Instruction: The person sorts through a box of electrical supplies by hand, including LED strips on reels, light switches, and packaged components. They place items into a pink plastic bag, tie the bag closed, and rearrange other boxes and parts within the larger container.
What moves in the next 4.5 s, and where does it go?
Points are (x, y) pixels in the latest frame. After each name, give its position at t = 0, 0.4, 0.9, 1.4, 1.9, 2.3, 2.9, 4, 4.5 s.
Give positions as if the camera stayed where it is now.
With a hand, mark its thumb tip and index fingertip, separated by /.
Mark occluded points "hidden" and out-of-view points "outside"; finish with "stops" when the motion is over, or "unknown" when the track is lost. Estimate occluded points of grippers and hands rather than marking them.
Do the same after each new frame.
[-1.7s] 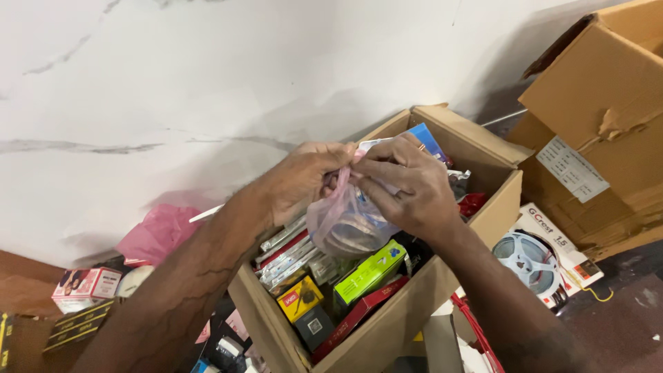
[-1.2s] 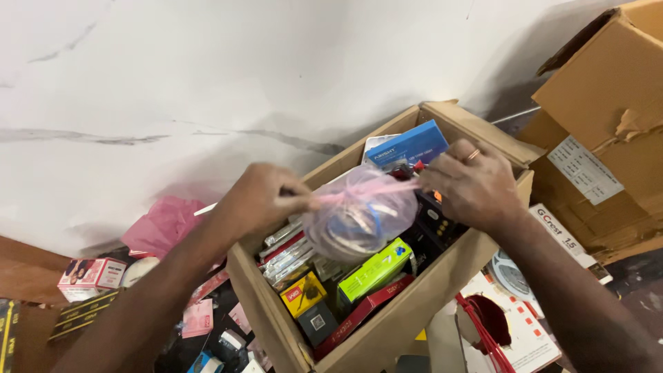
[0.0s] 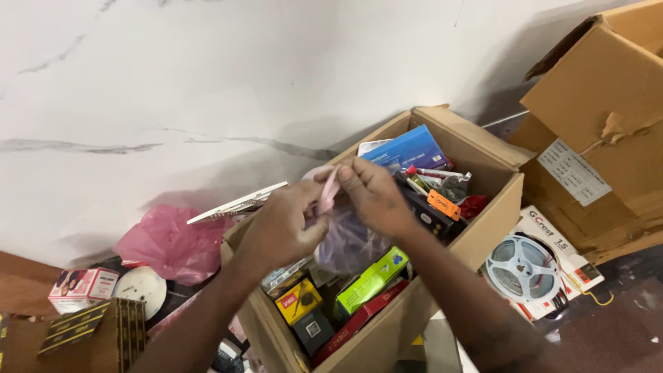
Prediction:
translucent pink bag of LED strips: (344, 230) (344, 230) (340, 221) (340, 215) (339, 220) (330, 205) (303, 206) (301, 217) (284, 233)
square LED floodlight with orange tag: hidden hidden hidden hidden hidden hidden (357, 242) (359, 224) (364, 171)
left hand: (325, 216)/(321, 206) (324, 217)/(326, 195) (325, 194)/(332, 204) (333, 205)/(345, 215) (319, 226)/(316, 217) (337, 223)/(343, 212) (388, 306)/(360, 266) (305, 255)/(297, 203) (394, 254)/(329, 154)
right hand: (335, 166)/(326, 176) (326, 170)/(326, 182) (338, 217)/(338, 196) (347, 208)/(347, 198) (361, 208)/(365, 201) (343, 231)/(337, 192) (344, 203)/(344, 200) (398, 179)/(389, 179) (414, 130)/(401, 127)

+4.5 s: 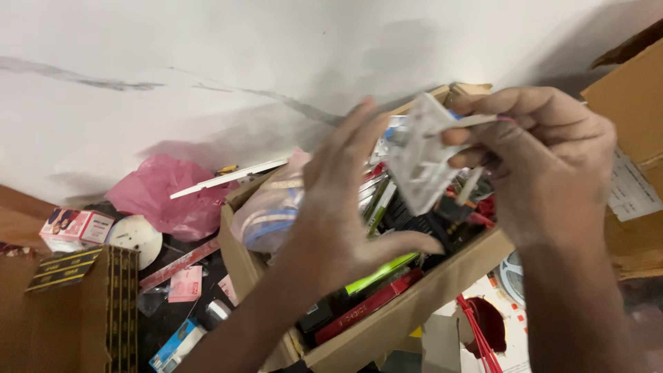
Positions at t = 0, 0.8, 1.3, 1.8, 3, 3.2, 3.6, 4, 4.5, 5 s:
translucent pink bag of LED strips: (271, 210) (271, 210) (271, 210) (316, 180) (304, 162) (310, 160) (314, 150) (321, 155) (320, 180) (320, 180)
square LED floodlight with orange tag: (423, 153) (158, 269) (181, 269) (173, 269) stops
lime green product box: (381, 271) (381, 271) (385, 270) (353, 251) (325, 238) stops
white reel with LED strip: hidden hidden hidden hidden (363, 254) (367, 252) (364, 257) (393, 221) (388, 189) (406, 222)
left hand: (434, 256)/(382, 124) (166, 268)/(150, 254) (170, 266)/(139, 240) (329, 227)/(298, 150) (301, 181)/(273, 137) (314, 173)/(278, 128) (316, 180)/(298, 141) (327, 187)/(308, 147) (371, 219)/(341, 185) (387, 221)/(387, 209)
right hand: (490, 113)/(476, 106) (415, 207)/(417, 188) (401, 286)/(380, 251) (376, 277)/(360, 238) (357, 211)/(368, 201) (378, 225)/(381, 219) (383, 251)/(394, 239) (427, 197)/(437, 200) (443, 183)/(441, 174) (470, 212)/(466, 205)

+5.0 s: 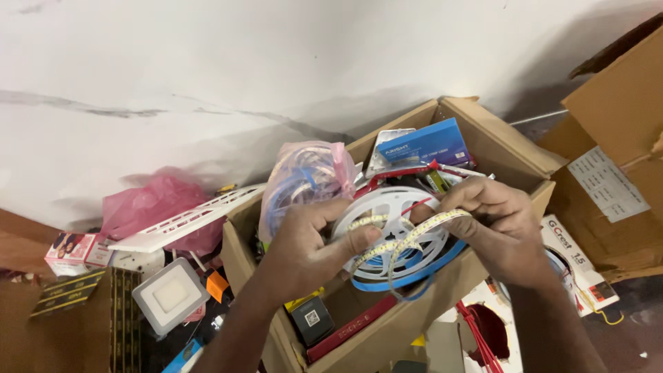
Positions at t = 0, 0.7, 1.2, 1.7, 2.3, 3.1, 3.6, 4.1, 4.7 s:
white reel with LED strip: (393, 234) (386, 143) (357, 153) (434, 198) (423, 230) (419, 259) (435, 266) (434, 250) (435, 248)
left hand: (374, 234)/(374, 222) (357, 179)/(346, 156) (321, 167)/(323, 145) (373, 205)/(365, 180) (389, 220)/(371, 206) (402, 225)/(402, 225) (404, 234)/(396, 240) (402, 239)/(396, 234) (396, 243)/(387, 244)
right hand: (453, 220)/(449, 214) (409, 232)/(419, 191) (465, 188)/(466, 170) (457, 187)/(445, 183) (445, 219)/(460, 171) (420, 247)/(414, 215) (429, 247)/(417, 216) (459, 214)/(448, 183) (437, 232)/(430, 207)

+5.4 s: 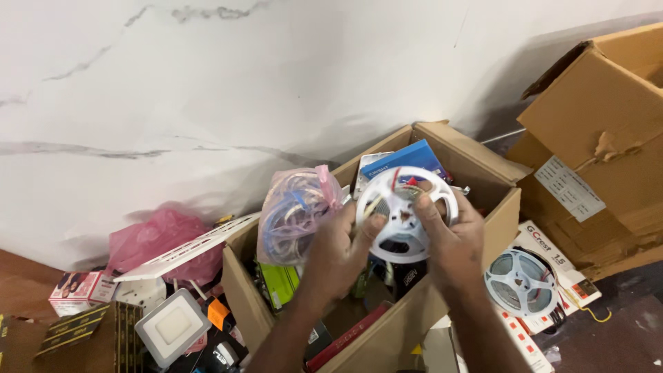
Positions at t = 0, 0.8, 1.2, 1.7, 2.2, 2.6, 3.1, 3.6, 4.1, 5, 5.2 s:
white reel with LED strip: (406, 214) (391, 211) (396, 224) (400, 229) (399, 214) (383, 206) (398, 209) (399, 239) (398, 238) (399, 234) (393, 213)
left hand: (381, 218)/(379, 220) (361, 211)/(368, 227) (366, 216)/(368, 237) (375, 220)/(366, 232) (365, 213)/(367, 231) (359, 207)/(367, 212) (374, 221)/(378, 227) (368, 228)/(373, 239) (368, 227)/(363, 245) (369, 213)/(376, 230) (363, 211)/(371, 225)
right hand: (422, 197)/(418, 186) (403, 191)/(397, 186) (408, 214)/(392, 191) (408, 204)/(404, 178) (412, 198)/(407, 185) (395, 200)/(398, 188) (416, 192)/(416, 186) (415, 214)/(399, 204) (406, 219)/(401, 196) (401, 217)/(397, 207) (407, 202)/(406, 189)

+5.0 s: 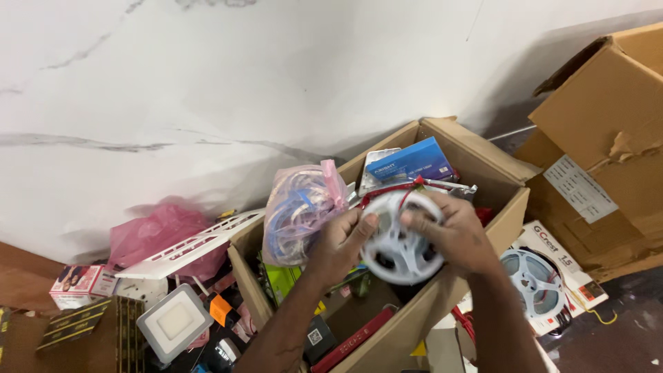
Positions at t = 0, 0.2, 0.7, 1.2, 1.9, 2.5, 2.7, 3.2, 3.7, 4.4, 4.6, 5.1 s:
translucent pink bag of LED strips: (304, 212) (304, 212) (304, 212) (304, 212) (304, 212) (306, 205) (305, 205) (344, 237) (345, 236) (344, 241) stops
white reel with LED strip: (403, 237) (396, 215) (397, 212) (388, 251) (396, 241) (405, 196) (396, 198) hidden hidden (386, 200) stops
left hand: (372, 216)/(379, 232) (366, 214)/(374, 227) (349, 203)/(370, 218) (362, 212)/(372, 223) (359, 211)/(365, 198) (339, 211)/(322, 192) (336, 221)/(320, 195) (324, 210)/(320, 209) (329, 204)/(331, 203) (343, 211)/(341, 202) (340, 215)/(337, 206) (341, 223)/(335, 216)
right hand: (405, 220)/(400, 210) (411, 205)/(410, 191) (420, 200)/(427, 183) (388, 229)/(385, 205) (400, 213)/(395, 198) (417, 189)/(434, 170) (407, 192)/(428, 171) (346, 216)/(344, 202) (358, 211)/(357, 204) (350, 214)/(352, 200) (346, 216)/(347, 205) (352, 221)/(357, 202)

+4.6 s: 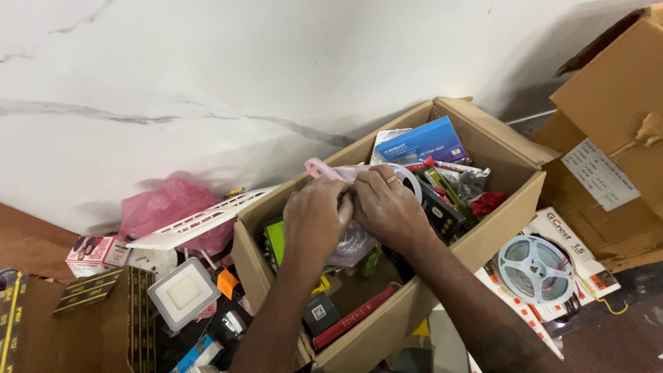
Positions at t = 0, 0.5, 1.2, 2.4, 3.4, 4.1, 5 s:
left hand: (350, 197)/(347, 189) (350, 206)/(344, 198) (336, 191)/(334, 184) (348, 198)/(341, 192) (350, 190)/(345, 186) (323, 181)/(320, 179) (356, 197)/(342, 199)
right hand: (356, 199)/(358, 187) (362, 204)/(368, 185) (369, 193)/(385, 185) (359, 205)/(367, 193) (368, 192)/(378, 185) (373, 188)/(383, 162) (382, 212)/(361, 166)

